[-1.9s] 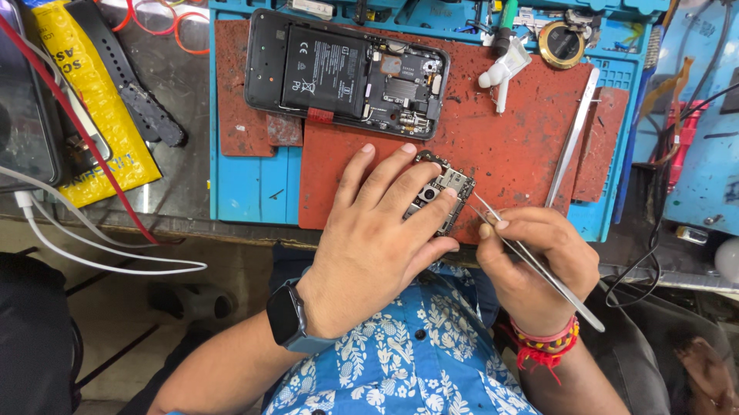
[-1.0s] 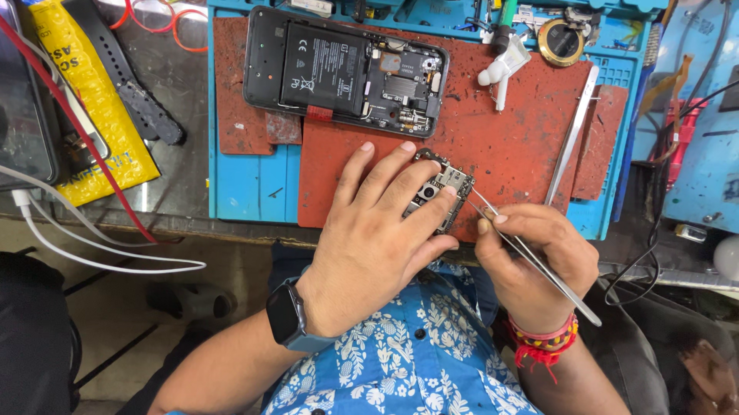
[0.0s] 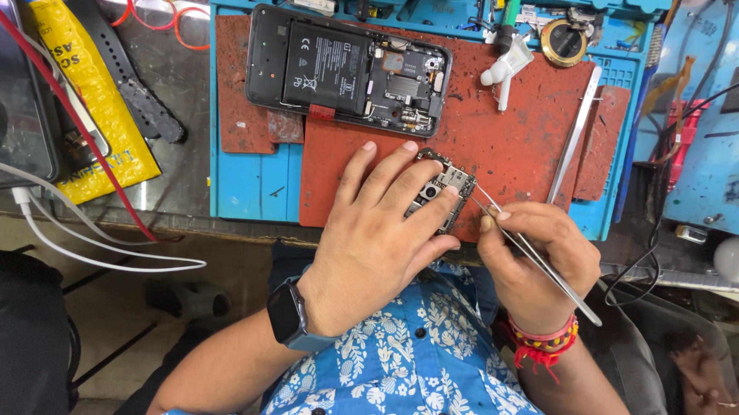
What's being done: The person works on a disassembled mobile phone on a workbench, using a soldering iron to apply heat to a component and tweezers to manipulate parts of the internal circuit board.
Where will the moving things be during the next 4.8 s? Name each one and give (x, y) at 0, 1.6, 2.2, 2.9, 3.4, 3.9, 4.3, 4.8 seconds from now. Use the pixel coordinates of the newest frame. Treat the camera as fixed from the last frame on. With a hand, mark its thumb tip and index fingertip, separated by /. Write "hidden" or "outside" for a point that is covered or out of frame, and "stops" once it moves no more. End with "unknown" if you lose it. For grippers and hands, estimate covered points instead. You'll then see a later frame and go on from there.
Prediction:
perforated steel tweezers: (536, 256) (540, 256) (540, 255) (514, 276) (497, 275) (493, 276) (486, 277) (478, 278)
right hand: (489, 219)/(509, 218) (492, 220)/(512, 215) (491, 220)/(512, 215) (472, 237)/(495, 240) (467, 246)/(485, 240) (464, 246)/(482, 242) (456, 244)/(473, 246) (453, 242)/(460, 248)

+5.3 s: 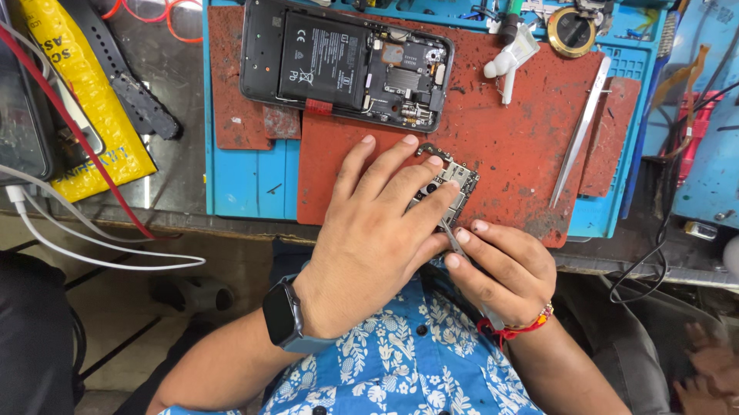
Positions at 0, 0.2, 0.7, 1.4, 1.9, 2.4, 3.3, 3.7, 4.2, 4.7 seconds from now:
perforated steel tweezers: (473, 277) (478, 274) (649, 250) (582, 69) stops
phone circuit board: (445, 187) (445, 187) (447, 192) (442, 194) (445, 186) (444, 181) (442, 168) (440, 194) (445, 191) (461, 196)
triple-lens camera module: (431, 189) (431, 189) (442, 199) (436, 202) (437, 195) hidden hidden (436, 200) (449, 202) (462, 204)
left hand: (443, 241)/(453, 187) (447, 241)/(453, 186) (454, 247)/(445, 166) (447, 249)/(436, 153) (446, 243)/(435, 152) (440, 240)/(437, 150) (432, 241)/(424, 143) (442, 244)/(429, 144) (431, 266)/(441, 191) (456, 284)/(476, 247)
right hand: (449, 251)/(451, 256) (453, 243)/(460, 249) (693, 256)/(604, 246) (468, 206)/(473, 192) (441, 221)/(446, 210) (443, 218)/(441, 203) (435, 215)/(438, 197) (441, 235)/(455, 214) (464, 229)/(482, 215) (511, 196)/(521, 190)

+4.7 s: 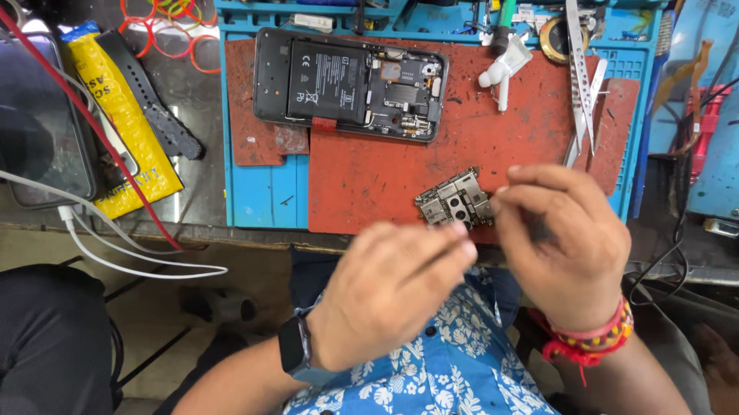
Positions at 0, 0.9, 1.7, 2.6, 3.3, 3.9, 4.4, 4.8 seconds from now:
triple-lens camera module: (456, 207) (457, 211) (455, 210) (455, 214) (452, 214) (459, 234) (523, 206) (512, 190)
left hand: (452, 284)/(468, 246) (461, 252)/(455, 206) (459, 250)/(453, 207) (453, 257)/(445, 180) (454, 262)/(434, 178) (459, 265)/(433, 176) (457, 260)/(433, 182) (450, 259)/(437, 183)
right hand: (503, 198)/(510, 191) (502, 292)/(486, 224) (545, 273)/(496, 241) (487, 254)/(501, 222) (466, 238)/(475, 206) (459, 249)/(474, 226) (524, 217)/(546, 201) (511, 209)/(535, 183)

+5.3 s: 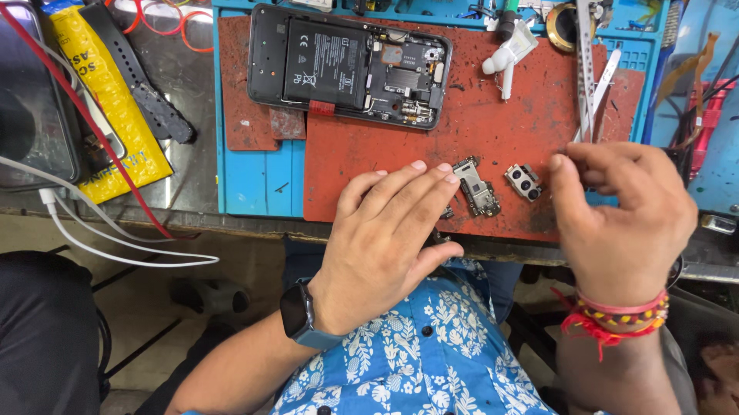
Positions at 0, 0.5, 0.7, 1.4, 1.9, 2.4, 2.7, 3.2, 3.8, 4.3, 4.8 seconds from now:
plain steel tweezers: (592, 111) (580, 119) (647, 180) (543, 286) (522, 282) (520, 282) (515, 280) (510, 280) (506, 280) (506, 284) (497, 284)
left hand: (457, 254)/(451, 180) (463, 249)/(451, 180) (463, 248)/(457, 184) (467, 248)/(461, 183) (462, 253)/(448, 166) (462, 250)/(446, 165) (462, 249)/(446, 163) (463, 246)/(445, 161) (463, 240)/(443, 168) stops
right hand: (562, 163)/(572, 159) (597, 177)/(621, 140) (627, 194)/(634, 163) (499, 248)/(524, 249) (477, 251)/(493, 248) (479, 247)/(494, 248) (476, 246)/(492, 248) (476, 244)/(493, 249) (467, 245)/(491, 245) (469, 251)/(489, 256) (464, 250)/(482, 255)

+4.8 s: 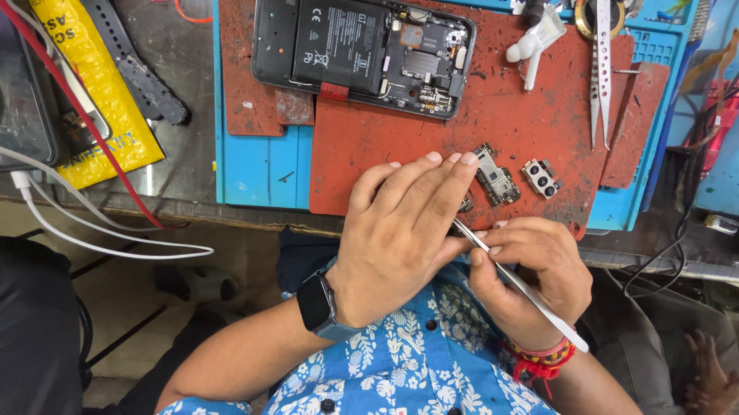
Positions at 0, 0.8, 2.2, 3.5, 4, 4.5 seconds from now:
plain steel tweezers: (520, 285) (531, 290) (508, 268) (555, 287) (546, 283) (539, 281)
phone circuit board: (491, 179) (491, 177) (484, 174) (481, 165) stops
left hand: (469, 236)/(469, 157) (473, 237)/(471, 157) (467, 231)/(462, 160) (472, 243)/(470, 180) stops
right hand: (475, 245)/(495, 251) (484, 249)/(508, 257) (466, 246)/(457, 220) (502, 248)/(527, 256) (488, 247)/(513, 259) (487, 247)/(510, 256)

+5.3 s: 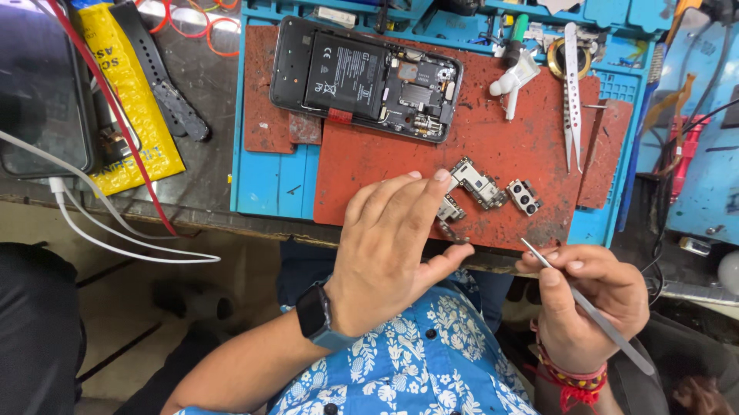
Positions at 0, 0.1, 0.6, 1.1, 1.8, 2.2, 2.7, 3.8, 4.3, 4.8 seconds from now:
plain steel tweezers: (587, 305) (589, 306) (593, 307) (646, 315) (552, 175) (552, 175) (552, 175) (553, 171) (554, 165) (629, 201)
phone circuit board: (469, 189) (464, 190) (455, 195) (440, 211) (448, 210) (450, 211) (447, 214) (448, 221) (442, 211) (443, 206)
left hand: (466, 250)/(441, 170) (450, 249)/(435, 172) (436, 238)/(430, 159) (442, 238)/(430, 159) (431, 236)/(451, 164) (451, 241)/(456, 163) (447, 243)/(452, 164) (445, 244)/(458, 168) (441, 239)/(448, 158) (442, 239)/(440, 150)
right hand: (555, 269)/(574, 268) (556, 269)/(575, 270) (560, 269)/(576, 272) (638, 290)/(606, 285) (586, 184)/(616, 164) (731, 136)/outside (592, 204)/(607, 183) (559, 201)/(575, 200) (562, 197)/(582, 188) (595, 233)/(591, 212)

